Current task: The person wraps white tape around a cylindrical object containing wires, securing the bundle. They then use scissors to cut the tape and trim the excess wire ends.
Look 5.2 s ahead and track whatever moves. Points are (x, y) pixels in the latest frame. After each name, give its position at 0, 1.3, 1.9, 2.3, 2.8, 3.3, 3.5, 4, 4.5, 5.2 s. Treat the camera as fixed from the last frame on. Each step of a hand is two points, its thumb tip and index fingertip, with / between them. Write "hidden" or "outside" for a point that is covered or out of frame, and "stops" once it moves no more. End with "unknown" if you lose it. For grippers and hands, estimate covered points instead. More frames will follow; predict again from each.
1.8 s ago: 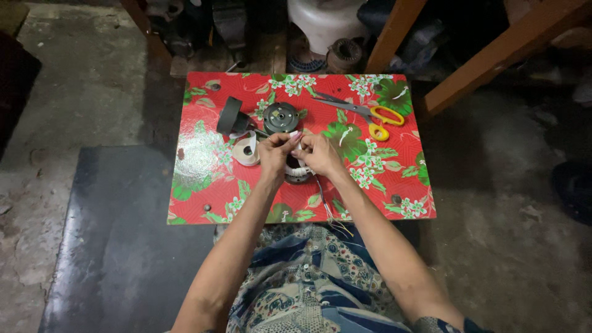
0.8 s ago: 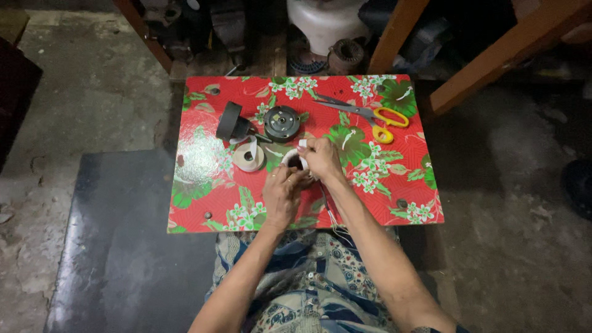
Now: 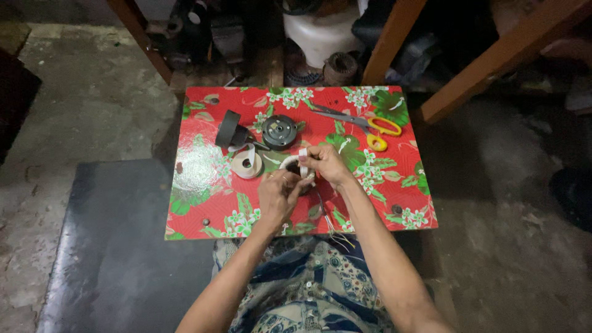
left hand: (309, 182)/(299, 183) (299, 148)/(296, 148) stops
right hand: (300, 159)/(297, 162) (304, 149)/(302, 142) (315, 192)/(316, 185) (317, 195)/(320, 188) (310, 199)/(312, 191) (319, 193)/(323, 189) (318, 194)/(325, 192) (312, 194)/(316, 188) (316, 190)/(320, 185) (310, 195)/(313, 190)

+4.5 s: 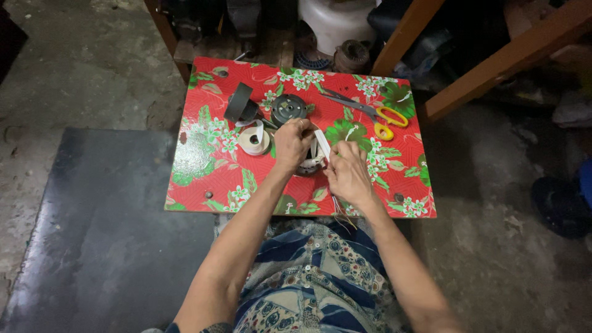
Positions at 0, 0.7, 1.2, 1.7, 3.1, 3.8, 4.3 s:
left hand: (312, 134)/(313, 129) (314, 134)/(313, 130) (314, 134)/(313, 129) (313, 132)/(313, 129) (313, 133)/(314, 129) (312, 136)/(314, 132) (311, 145)/(314, 143)
right hand: (327, 171)/(332, 167) (321, 176)/(325, 172) (314, 175)/(318, 170) (313, 175)/(318, 168) (318, 175)/(315, 169) (316, 170)/(333, 150) (318, 148)/(311, 137)

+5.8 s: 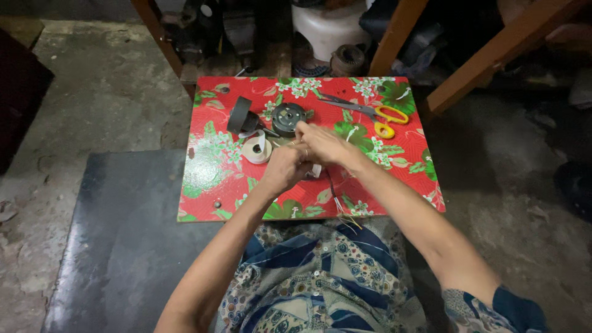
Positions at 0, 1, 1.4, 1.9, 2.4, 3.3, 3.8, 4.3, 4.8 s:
strip of white tape: (314, 169) (311, 152) (315, 145) (311, 144) (316, 139) stops
left hand: (308, 168)/(317, 160) (315, 185)/(317, 178) (314, 188)/(318, 172) (319, 177)/(312, 174) (317, 173)/(313, 173) (316, 153)/(307, 144) (314, 149)/(310, 146) (315, 132)/(312, 134) (320, 129)/(314, 131)
right hand: (300, 155)/(303, 145) (314, 137)/(315, 131) (320, 114)/(322, 112) (314, 125)/(321, 119) (320, 115)/(326, 112) (319, 112)/(326, 106) (321, 111)/(328, 111) (323, 135)/(324, 119) (311, 145)/(307, 137)

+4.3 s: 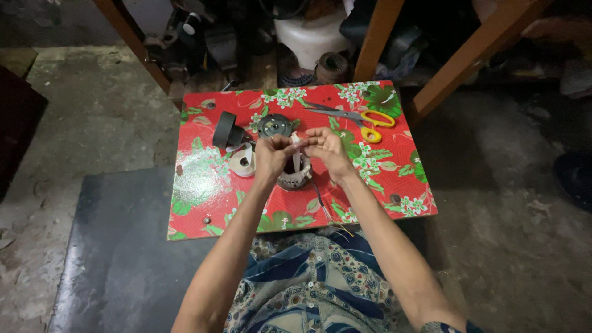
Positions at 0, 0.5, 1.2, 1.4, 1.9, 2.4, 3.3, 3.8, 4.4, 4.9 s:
left hand: (299, 144)/(296, 147) (303, 141)/(297, 143) (300, 138)/(296, 142) (306, 164)/(292, 135) (305, 189)/(292, 147) (304, 188)/(292, 148) (295, 187)/(291, 161) (296, 189)/(295, 168) stops
right hand: (305, 147)/(306, 132) (296, 157)/(292, 150) (296, 158)/(293, 155) (295, 154)/(293, 156) (296, 148)/(294, 153) (299, 144)/(297, 150) (297, 142)/(295, 150) (304, 138)/(302, 148) stops

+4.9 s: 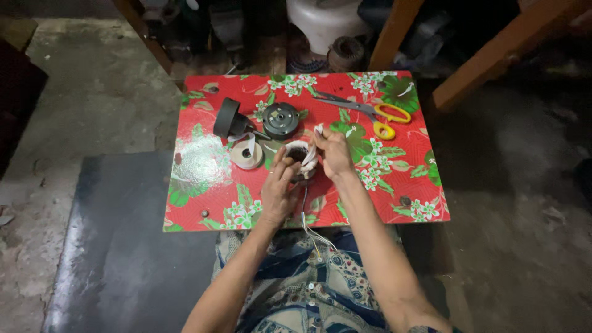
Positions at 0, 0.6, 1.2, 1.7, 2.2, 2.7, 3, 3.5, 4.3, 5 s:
strip of white tape: (314, 145) (319, 153) (303, 183) (303, 185) (302, 184) (302, 183) (302, 181) (301, 184) (300, 187) (304, 189)
left hand: (299, 185)/(300, 164) (289, 172)/(290, 162) (302, 170)/(303, 177) (305, 179)/(303, 183) (302, 183)/(299, 183) (305, 184)/(302, 182) (305, 184)/(304, 184) (302, 186)/(299, 186) (301, 188)/(301, 188) (304, 186)/(305, 188)
right hand: (315, 132)/(313, 140) (312, 158)/(309, 160) (305, 192)/(306, 187) (322, 171)/(321, 164) (311, 178)/(307, 169) (314, 165)/(313, 166) (315, 164)/(314, 168) (309, 199)/(313, 188) (312, 189)/(313, 188) (315, 199)/(312, 185)

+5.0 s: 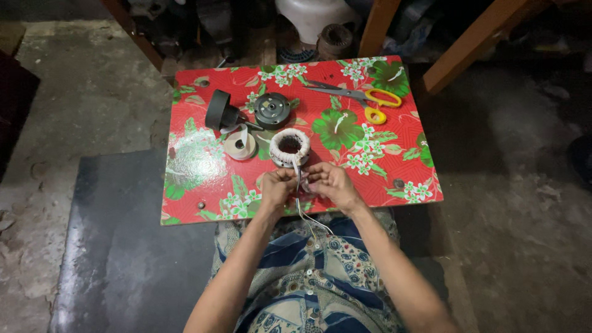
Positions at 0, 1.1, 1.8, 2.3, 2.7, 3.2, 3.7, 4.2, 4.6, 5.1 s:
right hand: (311, 186)/(308, 173) (315, 173)/(313, 166) (314, 169)/(315, 167) (316, 173)/(314, 171) (317, 171)/(316, 170) (315, 168)/(315, 167) (317, 169)/(319, 169) (313, 167)/(316, 165) stops

